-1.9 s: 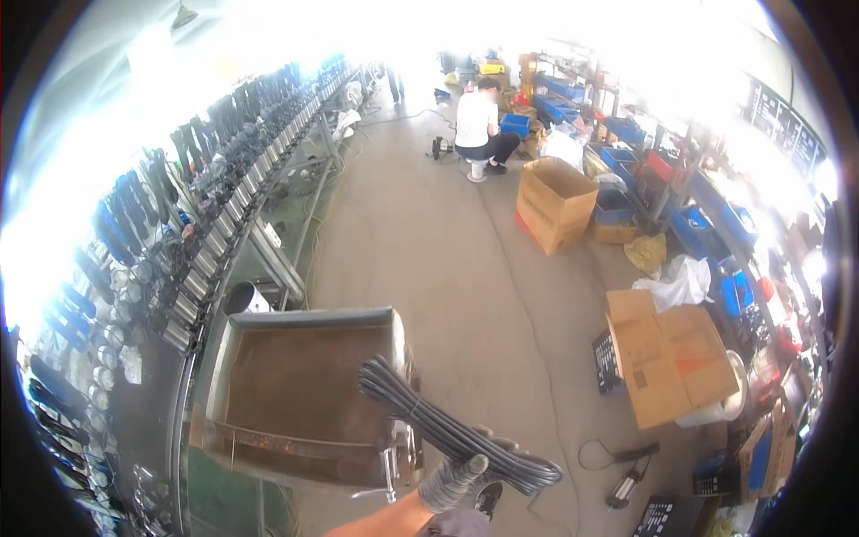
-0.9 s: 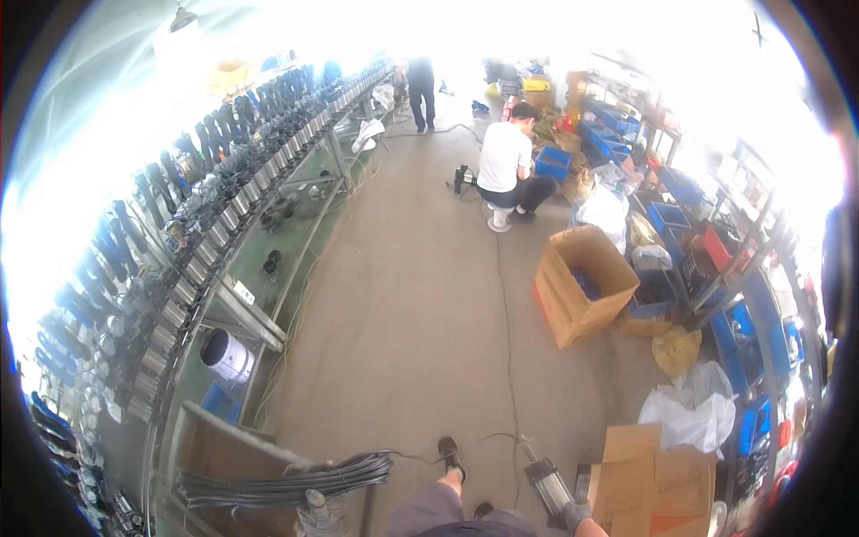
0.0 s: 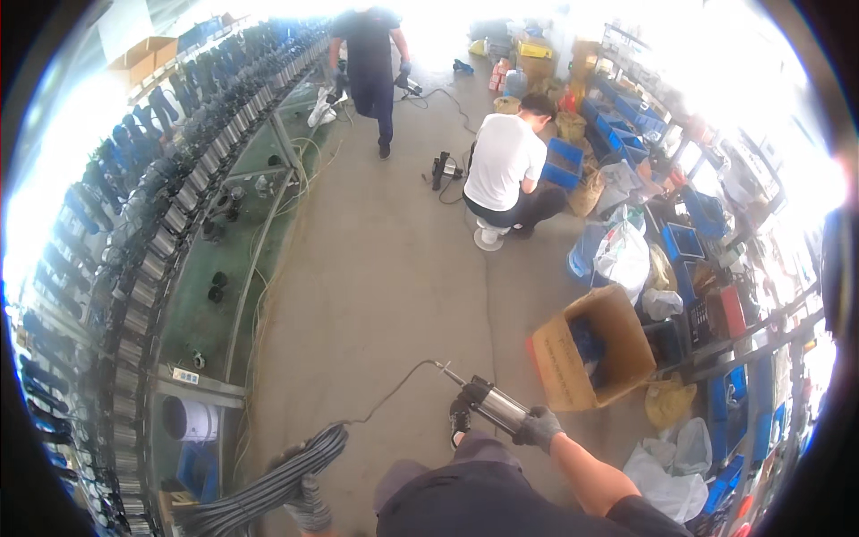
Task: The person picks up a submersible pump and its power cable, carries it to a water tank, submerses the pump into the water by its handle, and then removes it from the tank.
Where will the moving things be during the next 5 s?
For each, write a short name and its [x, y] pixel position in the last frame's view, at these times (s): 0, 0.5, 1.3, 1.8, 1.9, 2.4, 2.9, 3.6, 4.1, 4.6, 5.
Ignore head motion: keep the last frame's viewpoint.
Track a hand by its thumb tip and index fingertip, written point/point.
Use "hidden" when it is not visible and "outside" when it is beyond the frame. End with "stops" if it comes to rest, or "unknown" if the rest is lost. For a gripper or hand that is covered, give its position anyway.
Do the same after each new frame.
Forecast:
steel and black submersible pump: [498, 408] [494, 328] [489, 280] [471, 229] [463, 222] [409, 152] [384, 123] [357, 92] [354, 83] [387, 92] [401, 94]
coiled black power cable: [268, 489] [297, 367] [366, 275] [372, 200] [369, 188] [347, 140] [338, 111] [319, 119] [327, 113] [330, 98] [319, 94]
left hand: [312, 480]/[278, 454] [319, 362]/[298, 344] [383, 277]/[354, 267] [416, 199]/[389, 189] [411, 187]/[389, 178] [380, 137]/[367, 135] [364, 109]/[349, 114] [343, 111]/[333, 118] [346, 103]/[336, 111] [338, 91]/[329, 92] [330, 89]/[323, 91]
right hand: [516, 421]/[524, 414] [509, 345]/[518, 341] [507, 288]/[513, 289] [487, 240]/[492, 247] [480, 235]/[483, 237] [431, 162]/[436, 165] [400, 130]/[402, 135] [367, 100]/[362, 100] [370, 88]/[364, 92] [397, 89]/[394, 89] [422, 89]/[423, 90]

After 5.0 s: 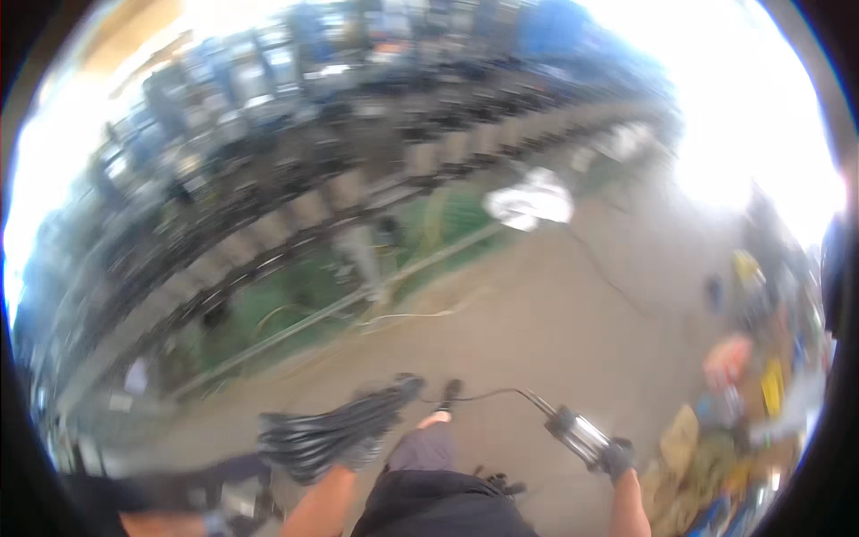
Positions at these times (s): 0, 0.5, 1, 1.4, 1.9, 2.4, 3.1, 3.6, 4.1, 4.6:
steel and black submersible pump: [581, 436] [613, 437] [672, 361] [712, 315] [731, 226] [721, 141] [672, 108] stops
coiled black power cable: [336, 432] [572, 202] [677, 153] [707, 134] [712, 117] [703, 110] [698, 97] [687, 89] hidden hidden
left hand: [403, 412]/[395, 392] [608, 233]/[597, 215] [695, 173]/[683, 165] [720, 150]/[713, 146] [722, 132]/[710, 124] [714, 120]/[705, 118] [708, 105]/[699, 103] [694, 95]/[687, 91] [703, 91]/[701, 86] [707, 102]/[704, 99]
right hand: [615, 452]/[616, 447] [627, 438]/[616, 452] [685, 365]/[675, 369] [724, 317]/[715, 317] [739, 228]/[738, 232] [728, 148]/[727, 150] [676, 105]/[674, 107] [703, 91]/[698, 94] [702, 93]/[699, 94] [713, 93]/[711, 92]

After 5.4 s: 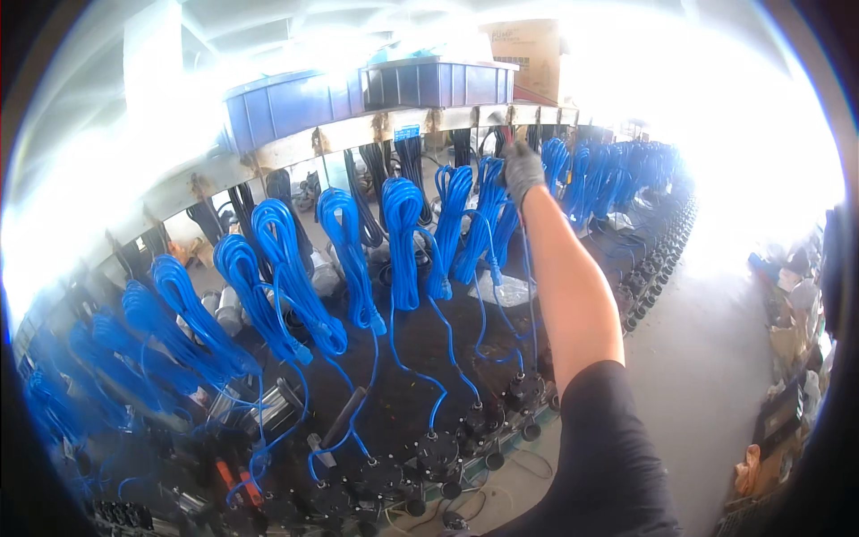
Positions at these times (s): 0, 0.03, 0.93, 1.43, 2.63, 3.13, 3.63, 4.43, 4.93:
black test socket with red and blue wires: [507, 138] [498, 145] outside outside outside outside outside outside outside
right hand: [463, 160]/[467, 165] [465, 154]/[467, 160] outside outside outside outside outside outside outside

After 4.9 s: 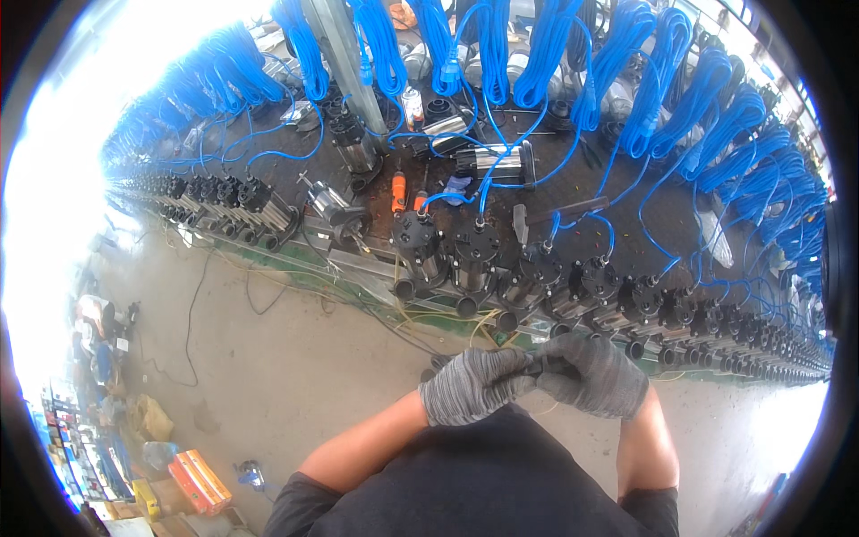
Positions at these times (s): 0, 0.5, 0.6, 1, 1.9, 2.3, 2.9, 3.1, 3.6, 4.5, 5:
coiled black power cable: hidden hidden hidden [445, 359] [442, 331] [427, 331] [377, 442] [338, 460] [279, 469] [268, 482] hidden
black test socket with red and blue wires: [540, 365] [545, 381] [543, 382] [545, 375] [474, 389] [441, 391] [372, 463] [352, 490] [329, 513] [296, 512] [302, 515]
left hand: [527, 386]/[528, 367] [529, 393]/[530, 379] [530, 395]/[531, 381] [530, 381]/[529, 371] [317, 221]/[314, 214] [318, 263]/[324, 260] [369, 468]/[372, 457] [350, 489]/[355, 481] [322, 510]/[329, 502] [293, 510]/[304, 502] [297, 521]/[311, 507]
right hand: [545, 379]/[543, 356] [545, 395]/[548, 378] [543, 399]/[549, 382] [534, 401]/[542, 378] [464, 394]/[479, 392] [427, 389]/[442, 389] [368, 479]/[375, 466] [343, 501]/[354, 489] [321, 519]/[331, 512] [290, 522]/[298, 507] [303, 523]/[310, 511]

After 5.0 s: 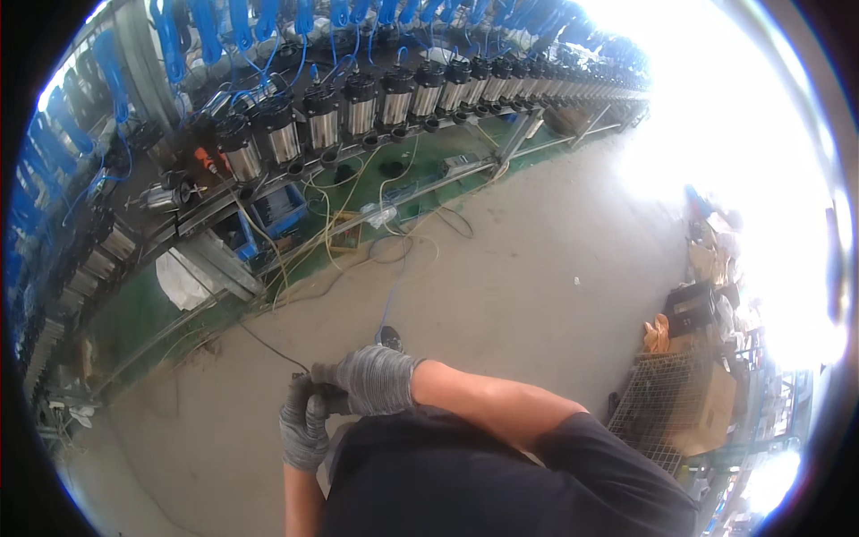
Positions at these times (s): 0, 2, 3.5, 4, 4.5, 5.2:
black test socket with red and blue wires: [326, 395] hidden hidden hidden hidden [324, 241]
black mains plug with cord: hidden [486, 172] [541, 137] [538, 133] stops
left hand: [324, 395]/[323, 380] [343, 228]/[332, 225] unknown
right hand: [336, 404]/[327, 385] [486, 171]/[487, 170] [542, 141]/[541, 139] [539, 134]/[539, 135] [536, 131]/[537, 135] [541, 133]/[544, 135]

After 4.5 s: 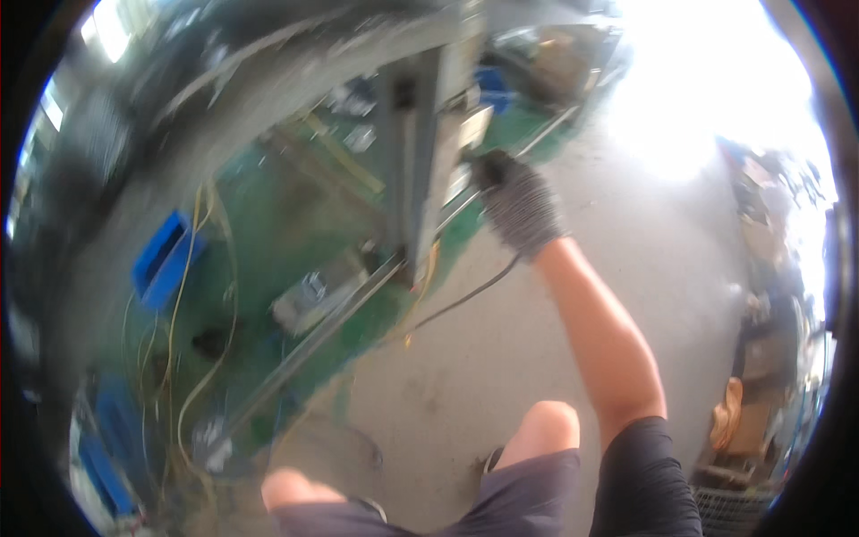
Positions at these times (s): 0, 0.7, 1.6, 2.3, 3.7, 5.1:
black mains plug with cord: [479, 164] [503, 143] hidden hidden hidden hidden
right hand: [476, 165]/[488, 176] [505, 162]/[519, 158] outside outside outside outside

